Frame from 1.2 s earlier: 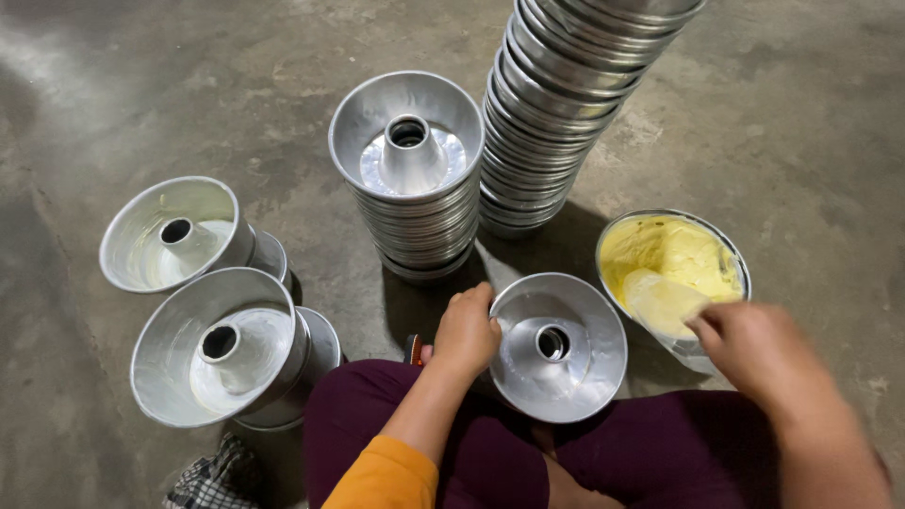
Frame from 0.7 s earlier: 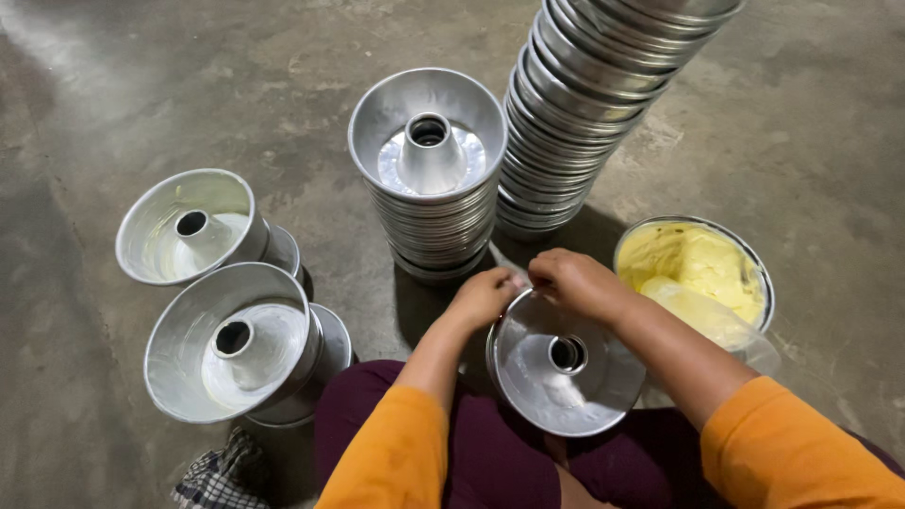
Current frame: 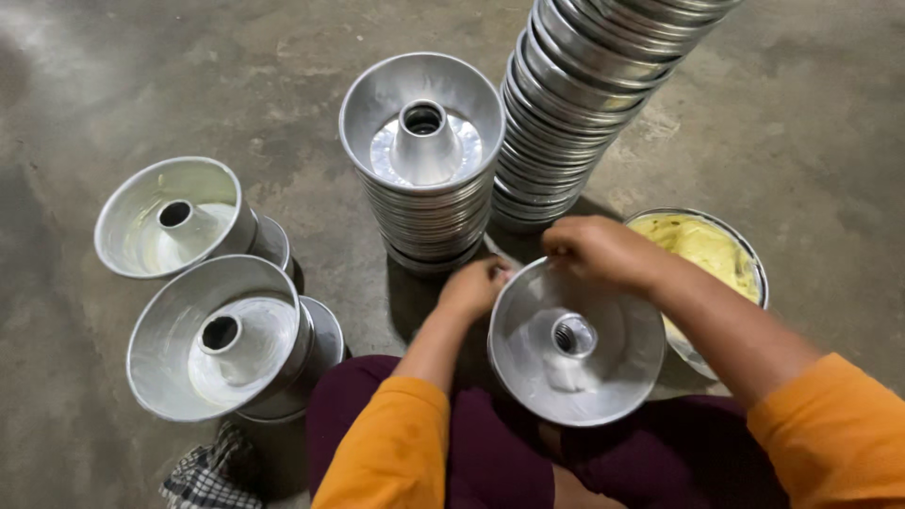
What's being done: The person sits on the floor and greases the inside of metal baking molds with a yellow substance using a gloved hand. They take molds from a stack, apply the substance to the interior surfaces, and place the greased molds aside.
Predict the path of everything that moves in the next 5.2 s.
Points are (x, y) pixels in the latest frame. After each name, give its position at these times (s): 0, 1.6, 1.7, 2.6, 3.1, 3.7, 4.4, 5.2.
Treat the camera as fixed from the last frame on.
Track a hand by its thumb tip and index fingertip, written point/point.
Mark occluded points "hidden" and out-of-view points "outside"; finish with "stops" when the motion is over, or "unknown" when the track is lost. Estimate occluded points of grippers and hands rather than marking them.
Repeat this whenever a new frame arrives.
aluminum tube cake mold: (575, 339) outside outside outside hidden hidden hidden hidden
aluminum tube cake mold: hidden (556, 343) (556, 344) (401, 399) outside stops
right hand: (556, 266)/(554, 256) (582, 295)/(583, 279) (581, 296)/(586, 281) (580, 309)/(588, 287) (597, 296)/(594, 288) (578, 301)/(583, 290) (578, 304)/(579, 295) (574, 299)/(571, 285)

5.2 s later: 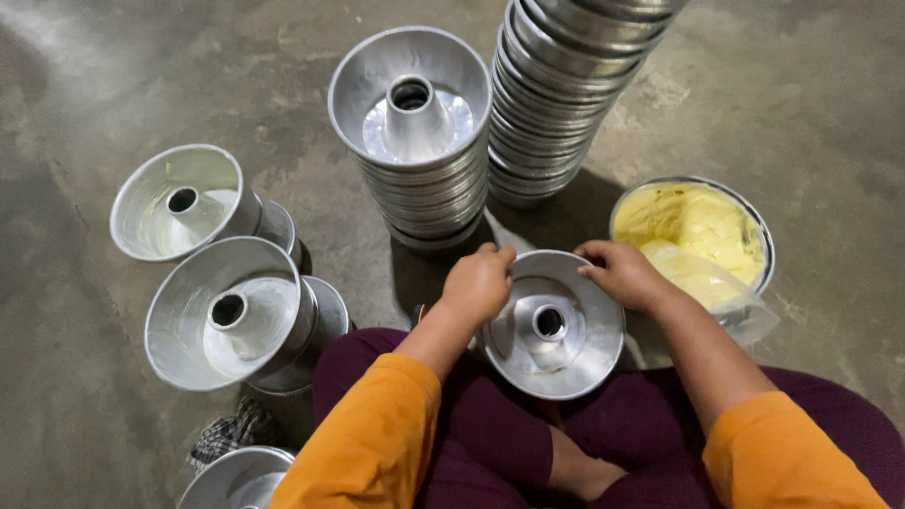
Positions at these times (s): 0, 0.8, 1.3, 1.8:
aluminum tube cake mold: (552, 324) (487, 280) (366, 393) outside
aluminum tube cake mold: hidden (576, 338) (536, 320) (525, 289)
left hand: (505, 275)/(509, 268) (404, 279)/(401, 263) unknown
right hand: (575, 270)/(572, 256) (597, 251)/(596, 248) (583, 293)/(591, 277) (591, 266)/(601, 250)

